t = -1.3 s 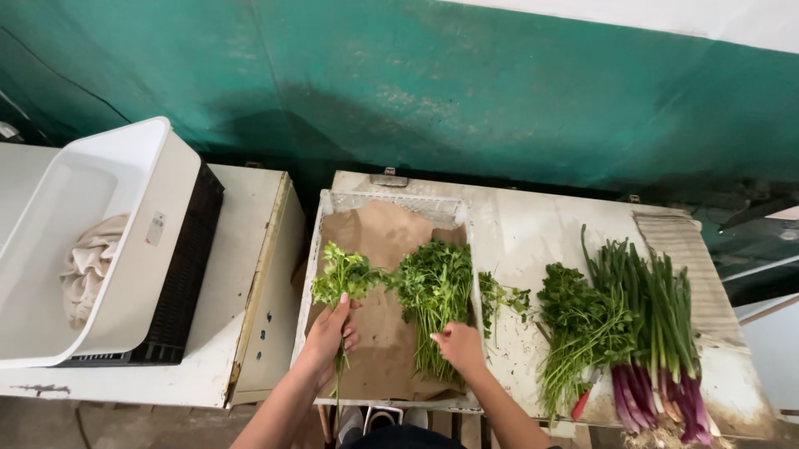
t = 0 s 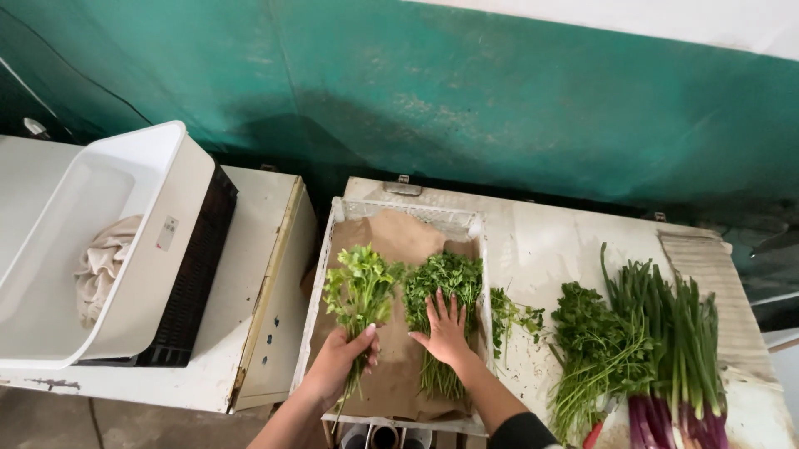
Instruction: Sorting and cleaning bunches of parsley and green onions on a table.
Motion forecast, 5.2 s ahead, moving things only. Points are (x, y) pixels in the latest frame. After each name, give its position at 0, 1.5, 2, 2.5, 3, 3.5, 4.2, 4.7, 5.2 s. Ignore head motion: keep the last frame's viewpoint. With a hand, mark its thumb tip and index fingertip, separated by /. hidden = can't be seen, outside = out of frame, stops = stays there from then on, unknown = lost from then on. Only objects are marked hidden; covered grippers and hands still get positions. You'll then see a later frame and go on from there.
small parsley bunch: (360, 297) (395, 272) (347, 281) (372, 285) (400, 288) (398, 291) (358, 285) (347, 289) (346, 293)
yellowish parsley sprig: hidden (424, 289) (500, 239) (523, 267) (504, 306) hidden hidden hidden hidden
green parsley sprig: hidden hidden hidden hidden hidden (425, 286) (506, 257) (454, 294) hidden
left hand: (371, 328)/(374, 342) (395, 311)/(403, 324) (358, 302)/(364, 311) (367, 314)/(363, 328) (387, 332)/(390, 337) (377, 330)/(379, 344) (362, 314)/(364, 323) (351, 318)/(348, 332) (349, 320)/(345, 336)
right hand: (413, 333)/(429, 295) (467, 328)/(461, 330) (513, 331)/(506, 331) (520, 322)/(522, 318) (431, 314)/(424, 319) (446, 298)/(437, 302) (483, 278)/(473, 276) (443, 321)/(457, 324) (444, 323)/(461, 316)

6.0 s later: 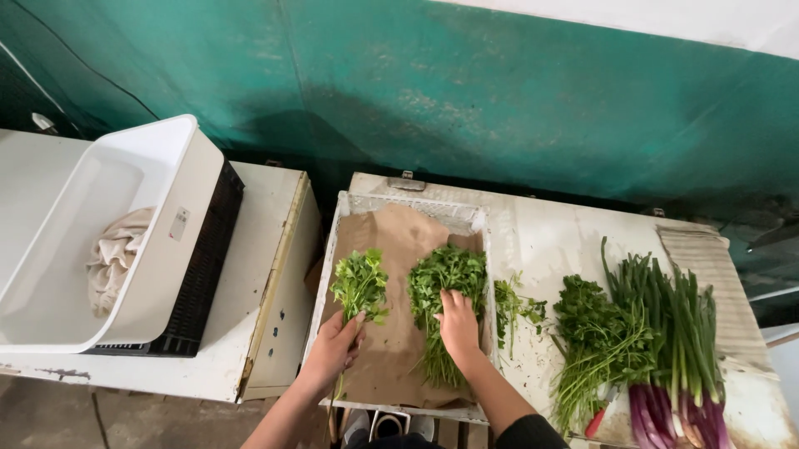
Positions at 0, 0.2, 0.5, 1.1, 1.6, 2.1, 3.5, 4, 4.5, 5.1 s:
small parsley bunch: (358, 289) (356, 288) (357, 288) (366, 288) (406, 287) (370, 257) (349, 294) (353, 295) (342, 296) (342, 295)
green parsley sprig: hidden hidden hidden hidden hidden (394, 305) (471, 255) (465, 315) hidden hidden
left hand: (360, 317)/(359, 328) (358, 316)/(358, 325) (359, 316)/(356, 332) (365, 316)/(368, 328) (386, 311)/(397, 324) (384, 272)/(394, 274) (357, 300)/(365, 301) (362, 305)/(367, 309) (352, 309)/(359, 311) (352, 311)/(359, 312)
right hand: (436, 317)/(441, 291) (421, 323)/(423, 301) (423, 350)/(420, 320) (425, 374)/(435, 364) (420, 328)/(417, 337) (431, 354)/(418, 352) (491, 298)/(489, 303) (461, 360)/(468, 359) (444, 331)/(446, 325) (521, 307)/(531, 303)

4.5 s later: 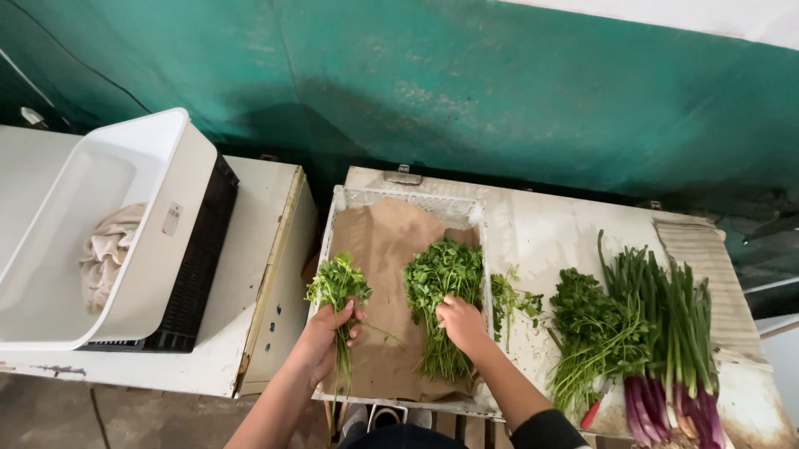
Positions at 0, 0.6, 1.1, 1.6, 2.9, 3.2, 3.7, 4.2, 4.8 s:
small parsley bunch: (338, 289) (338, 289) (330, 292) (353, 288) (379, 263) (378, 254) (455, 278) (443, 262) (406, 251)
left hand: (349, 303)/(355, 304) (348, 304)/(355, 306) (337, 312)/(343, 314) (362, 307)/(367, 311) (393, 278)/(403, 275) (398, 273)/(405, 278) (408, 316)/(426, 318) (406, 292)/(426, 289) (388, 299)/(382, 273)
right hand: (440, 325)/(442, 319) (517, 300)/(527, 296) (386, 351)/(398, 343) (444, 317)/(452, 321) (403, 342)/(401, 332) (417, 328)/(400, 324) (439, 295)/(429, 278) (424, 273)/(413, 270) (387, 310)/(428, 269)

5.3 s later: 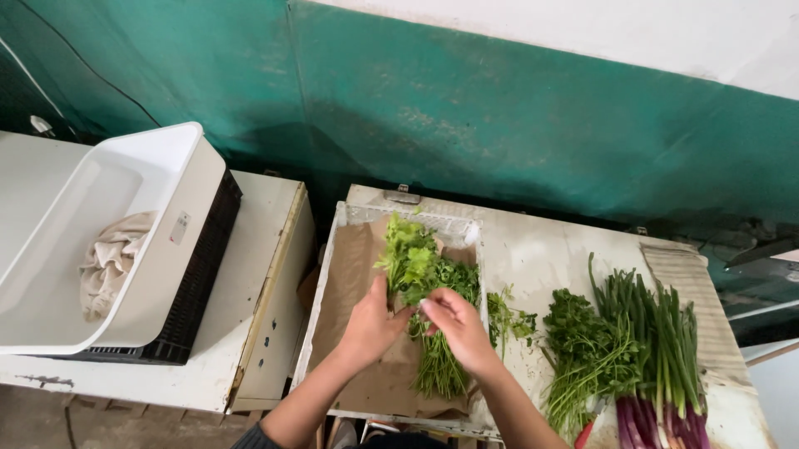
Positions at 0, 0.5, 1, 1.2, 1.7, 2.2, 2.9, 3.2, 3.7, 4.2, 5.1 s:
small parsley bunch: (408, 264) (389, 271) (379, 257) (373, 258) (385, 272) (374, 298) (340, 312) (355, 304) (389, 288) (407, 281) (323, 295)
green parsley sprig: hidden hidden hidden hidden (412, 304) (433, 263) (454, 312) hidden hidden hidden hidden
left hand: (410, 311)/(388, 289) (385, 295)/(388, 311) (382, 276)/(392, 286) (381, 275)/(392, 289) (400, 290)/(396, 293) (367, 312)/(370, 313) (338, 322)/(351, 323) (353, 316)/(365, 318) (378, 313)/(392, 319) (399, 310)/(411, 319) (319, 302)/(333, 309)
right hand: (425, 306)/(422, 310) (550, 293)/(543, 293) (413, 342)/(405, 339) (409, 344)/(406, 343) (437, 308)/(436, 299) (520, 239)/(521, 230) (460, 353)/(455, 349) (458, 385)/(450, 375) (418, 356)/(421, 343) (408, 333)/(403, 328) (486, 319)/(485, 322)

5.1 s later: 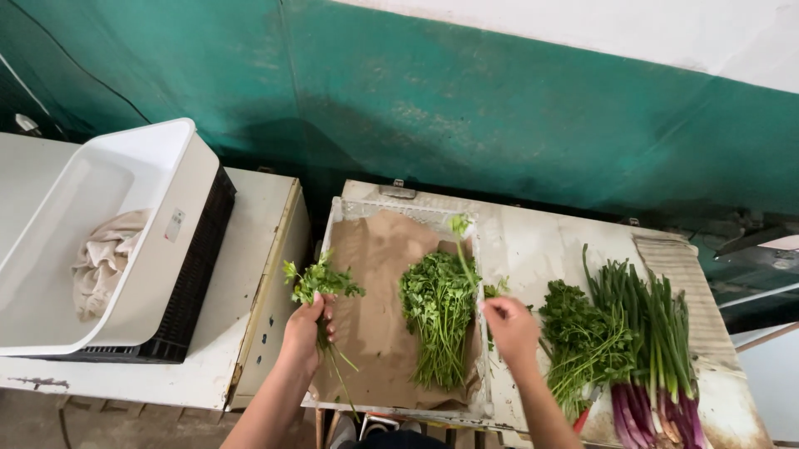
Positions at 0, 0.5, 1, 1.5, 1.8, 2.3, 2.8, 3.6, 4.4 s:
small parsley bunch: (321, 287) (325, 289) (324, 297) (338, 296) (366, 290) (401, 269) (412, 268) (335, 273) (360, 266)
green parsley sprig: (463, 247) (456, 305) hidden hidden hidden hidden hidden hidden hidden
small wilted parsley sprig: hidden hidden hidden (478, 239) (526, 262) hidden hidden hidden hidden
left hand: (316, 294)/(331, 300) (325, 299)/(338, 306) (325, 308)/(337, 313) (341, 308)/(354, 313) (362, 301)/(378, 309) (401, 289)/(415, 292) (400, 283)/(413, 292) (344, 283)/(356, 289) (365, 278)/(376, 279)
right hand: (483, 306)/(482, 310) (446, 364)/(457, 365) (452, 270)/(449, 254) (493, 234)/(494, 229) (539, 250)/(538, 245) (426, 322)/(426, 318) (410, 327)/(415, 318) (498, 282)/(484, 284) (458, 313)/(463, 308)

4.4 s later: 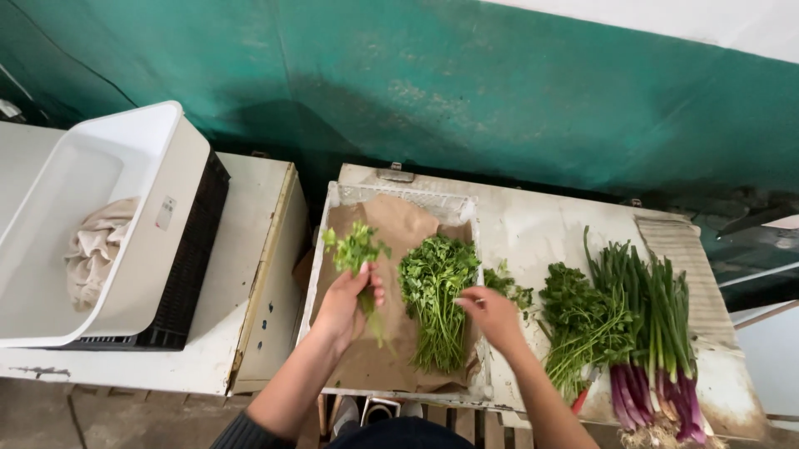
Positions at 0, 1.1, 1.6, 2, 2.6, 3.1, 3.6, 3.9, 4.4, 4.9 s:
small parsley bunch: (357, 254) (373, 262) (351, 273) (358, 280) (384, 276) (376, 283) (383, 263) (388, 262) (382, 261) (408, 251)
green parsley sprig: hidden (442, 246) (473, 193) (446, 282) hidden hidden hidden hidden hidden hidden
pale parsley sprig: hidden hidden hidden hidden hidden hidden hidden hidden (491, 261) (506, 275)
left hand: (363, 267)/(374, 268) (372, 278)/(375, 286) (352, 287)/(360, 294) (365, 293)/(372, 301) (386, 299)/(394, 307) (383, 304)/(392, 309) (397, 295)/(404, 296) (408, 295)/(417, 294) (392, 293)/(404, 294) (403, 304)/(415, 294)
right hand: (458, 301)/(463, 295) (531, 241)/(530, 236) (494, 265)/(491, 263) (446, 325)/(454, 325) (452, 317)/(469, 307) (454, 297)/(457, 269) (429, 299)/(431, 288) (412, 312)/(411, 308) (460, 293)/(457, 287) (510, 300)/(518, 298)

